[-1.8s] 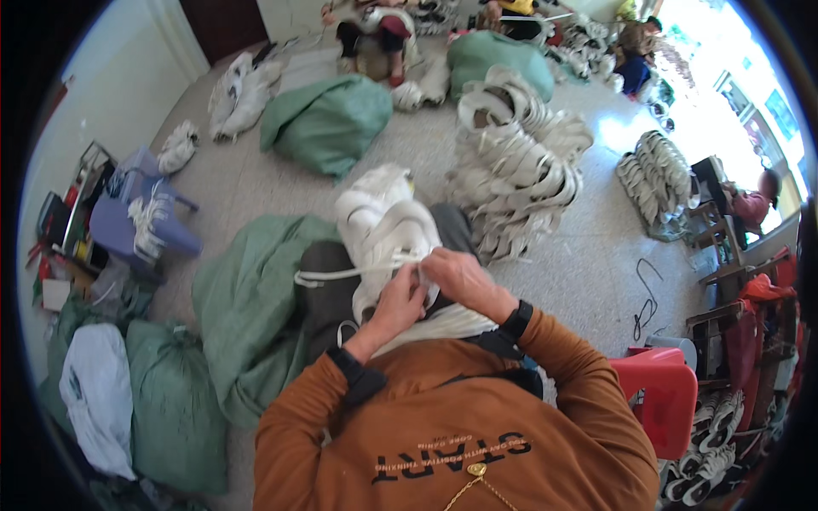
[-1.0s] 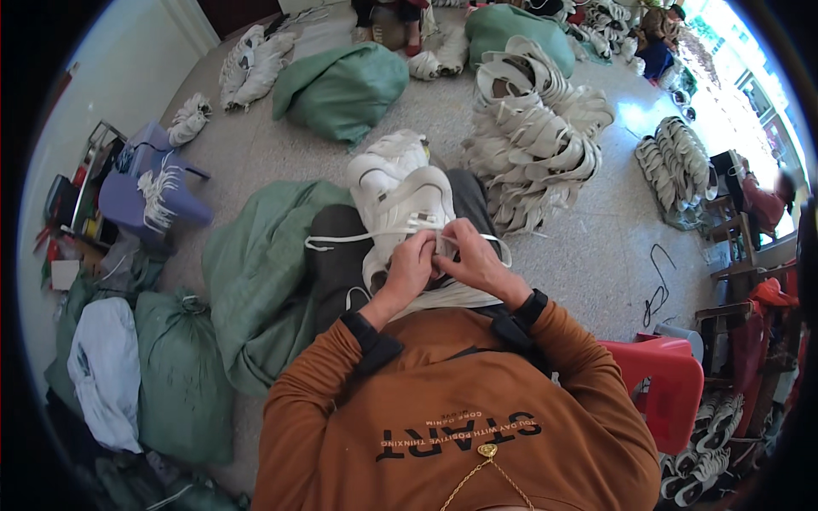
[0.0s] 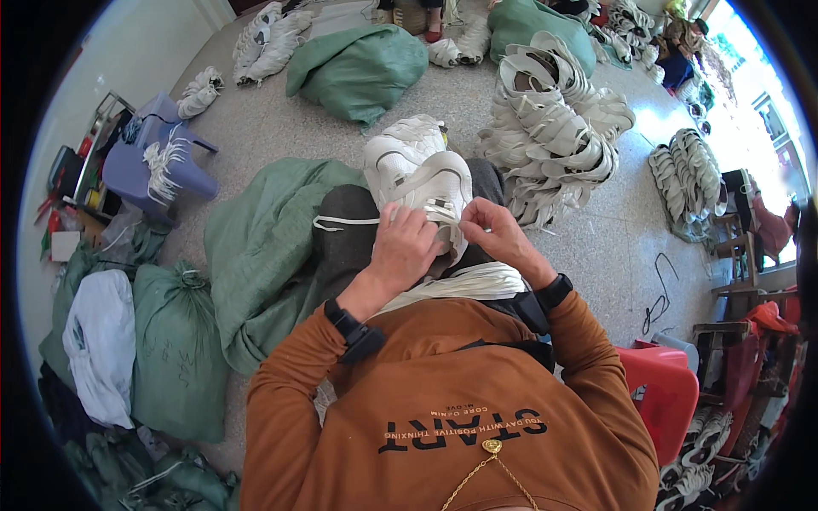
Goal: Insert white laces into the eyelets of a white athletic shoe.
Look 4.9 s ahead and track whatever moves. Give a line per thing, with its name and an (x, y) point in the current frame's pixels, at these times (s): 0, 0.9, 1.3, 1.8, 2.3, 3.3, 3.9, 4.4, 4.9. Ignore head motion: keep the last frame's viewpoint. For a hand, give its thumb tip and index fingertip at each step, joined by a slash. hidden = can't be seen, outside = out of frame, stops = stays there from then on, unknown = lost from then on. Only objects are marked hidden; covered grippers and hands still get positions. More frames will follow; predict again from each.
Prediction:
left hand: (437, 244)/(432, 231) (335, 339)/(338, 333) (416, 230)/(424, 211) (420, 222)/(432, 210) (369, 242)/(375, 238) (417, 212)/(414, 209) (424, 232)/(421, 217) (412, 227)/(412, 219) (409, 232)/(407, 221)
right hand: (463, 229)/(467, 224) (462, 230)/(468, 216) (446, 230)/(448, 218) (428, 223)/(431, 214) (513, 193)/(503, 196) (468, 236)/(459, 226) (436, 231)/(423, 225) (428, 224)/(427, 236) (575, 281)/(577, 284)

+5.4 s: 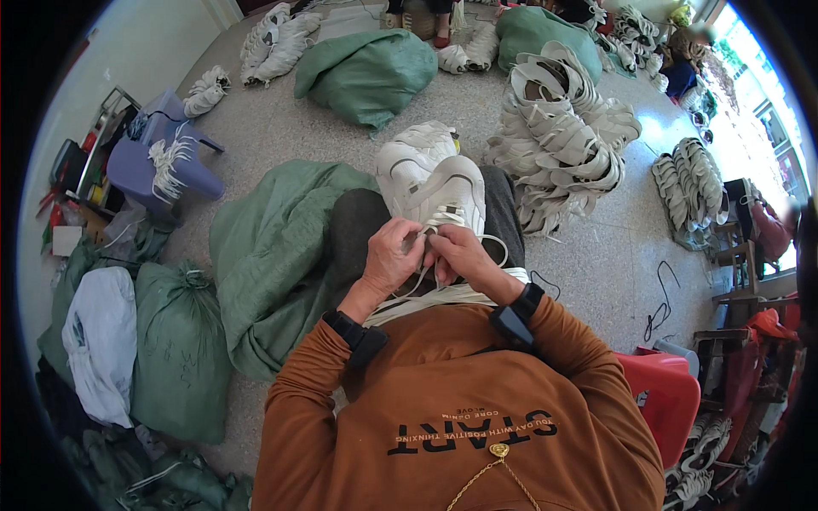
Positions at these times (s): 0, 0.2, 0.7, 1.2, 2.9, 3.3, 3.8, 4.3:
white shoelace: (445, 222) (440, 228) (457, 236) (449, 227) (465, 229) (464, 232) (455, 224) (455, 224)
left hand: (421, 237)/(417, 229) (420, 239)/(417, 231) (423, 240)/(421, 224) (437, 232)/(431, 222) (436, 268)/(436, 261) (441, 251)/(443, 247) (441, 247)/(450, 234) (444, 252)/(453, 237)
right hand: (434, 237)/(429, 246) (450, 249)/(454, 264) (553, 290)/(554, 287) (476, 243)/(477, 240) (617, 222)/(613, 222) (607, 255)/(605, 252) (468, 241)/(471, 241) (469, 239)/(473, 239)

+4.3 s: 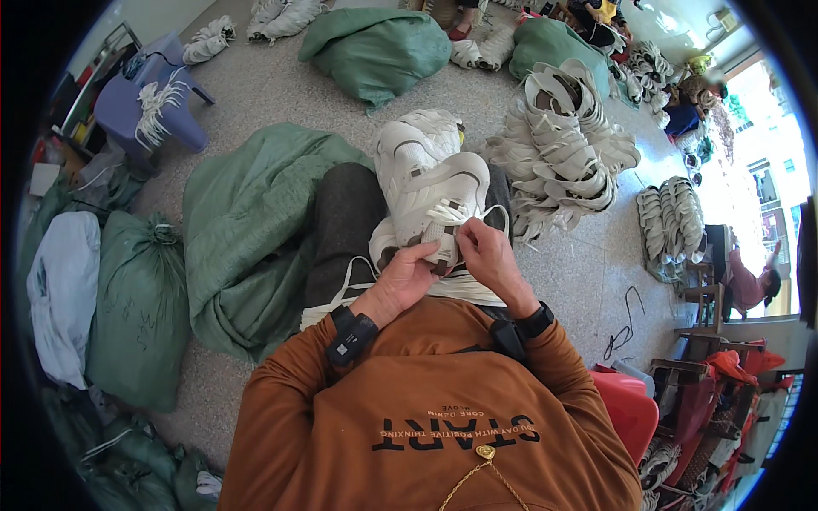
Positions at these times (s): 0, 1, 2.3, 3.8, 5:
white shoelace: (450, 216) (441, 210) (431, 224) (456, 230) (458, 239)
right hand: (462, 233)/(466, 234) (444, 223)/(444, 217) (441, 224)/(447, 221) (484, 260)/(481, 256) (515, 257)/(515, 260)

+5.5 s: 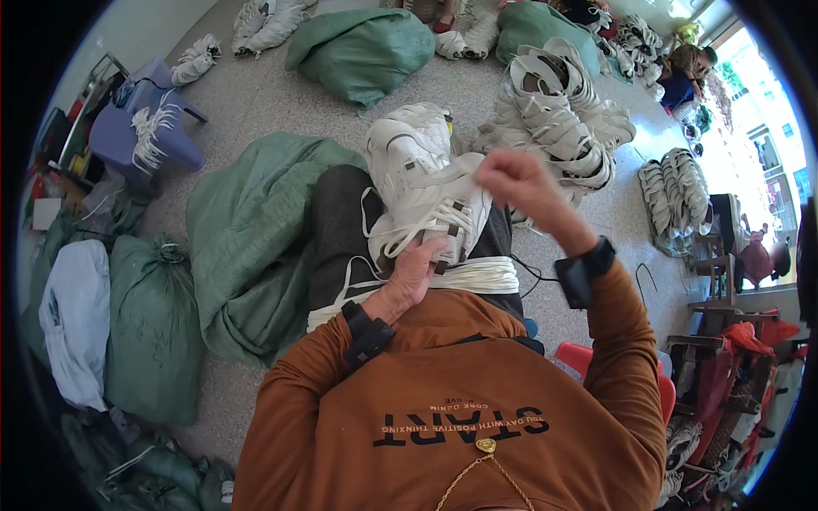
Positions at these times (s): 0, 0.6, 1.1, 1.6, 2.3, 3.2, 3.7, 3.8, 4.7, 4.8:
white athletic shoe: (437, 213) (438, 211) (435, 208) (440, 210) (443, 209) (443, 208) (448, 202) stops
white shoelace: (438, 220) (436, 217) (427, 217) (449, 218) (443, 220) (445, 220) (453, 220) (452, 219) (456, 224) (461, 221)
left hand: (445, 238)/(444, 218) (443, 227)/(445, 212) (443, 231)/(449, 228) (447, 233)/(449, 220) (446, 236)/(457, 225) (437, 234)/(450, 225) (421, 228)/(423, 218) (423, 228)/(427, 218) (418, 219)/(424, 206) (427, 225)/(434, 211)
right hand: (484, 170)/(484, 180) (451, 225)/(453, 221) (452, 232)/(455, 231) (476, 240)/(479, 238) (471, 240)/(473, 239) (486, 244)/(489, 249) (519, 224)/(498, 233) (519, 227)/(492, 238) (538, 221)/(529, 242) (576, 217)/(566, 236)

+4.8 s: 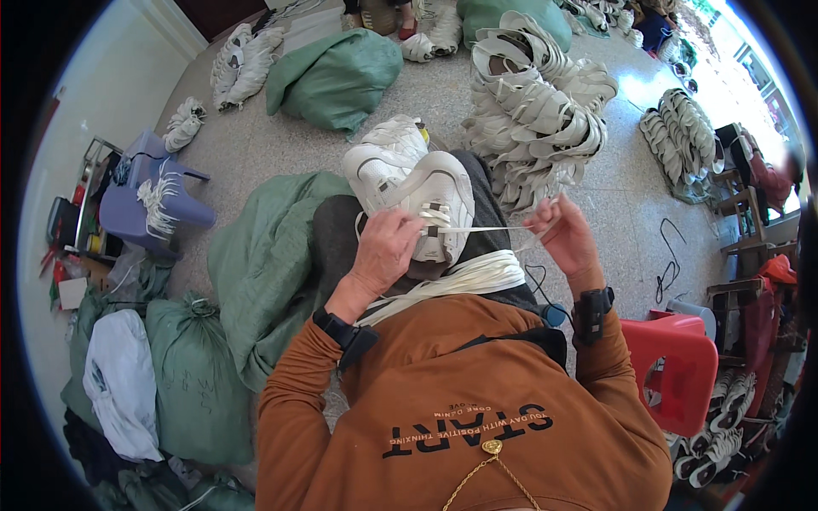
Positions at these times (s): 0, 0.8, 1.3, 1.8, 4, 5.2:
white shoelace: (447, 226) (445, 226) (438, 223) (431, 223) stops
left hand: (417, 237)/(420, 222) (446, 252)/(445, 240) (447, 253)/(449, 240) (430, 247)/(441, 239) (412, 254)/(418, 258) (394, 272)/(400, 279)
right hand: (564, 192)/(558, 215) (514, 228)/(507, 228) (464, 242)/(467, 244) (452, 237)/(456, 238) (458, 221)/(459, 214) (449, 244)/(456, 237)

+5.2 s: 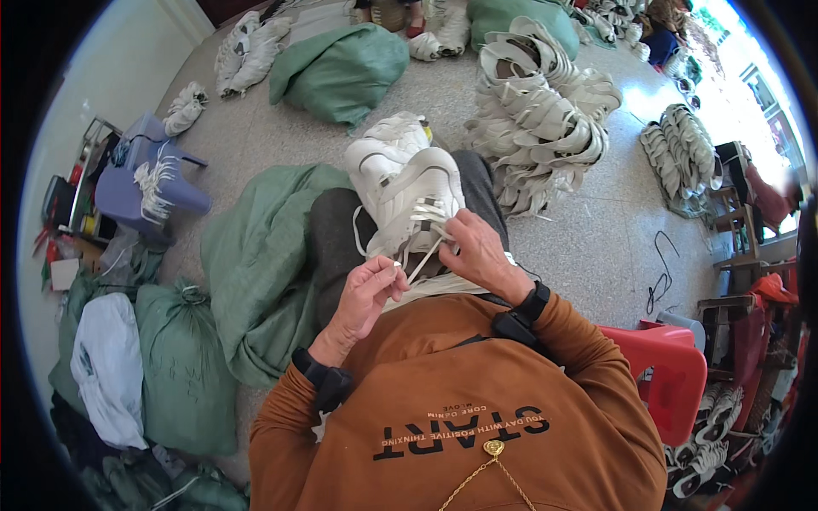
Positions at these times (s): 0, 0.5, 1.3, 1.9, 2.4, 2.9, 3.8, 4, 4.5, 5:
white shoelace: (428, 227) (422, 238) (422, 228) (430, 224) (443, 218) (441, 212) (435, 212) (436, 210) (430, 213) (445, 227)
left hand: (393, 269)/(398, 277) (356, 328)/(349, 333) (401, 274)/(403, 271) (393, 248)/(398, 236) (388, 234)/(391, 230) (407, 222)/(408, 221) (407, 232)/(405, 228) (408, 241)/(407, 229) (396, 241)/(395, 230) (403, 239)/(400, 228)
right hand: (448, 244)/(455, 238) (449, 242)/(455, 233) (446, 242)/(449, 221) (484, 193)/(478, 190) (548, 183)/(541, 184) (503, 216)/(493, 210) (412, 235)/(407, 235) (412, 233)/(405, 233) (407, 234)/(410, 243) (556, 275)/(556, 276)

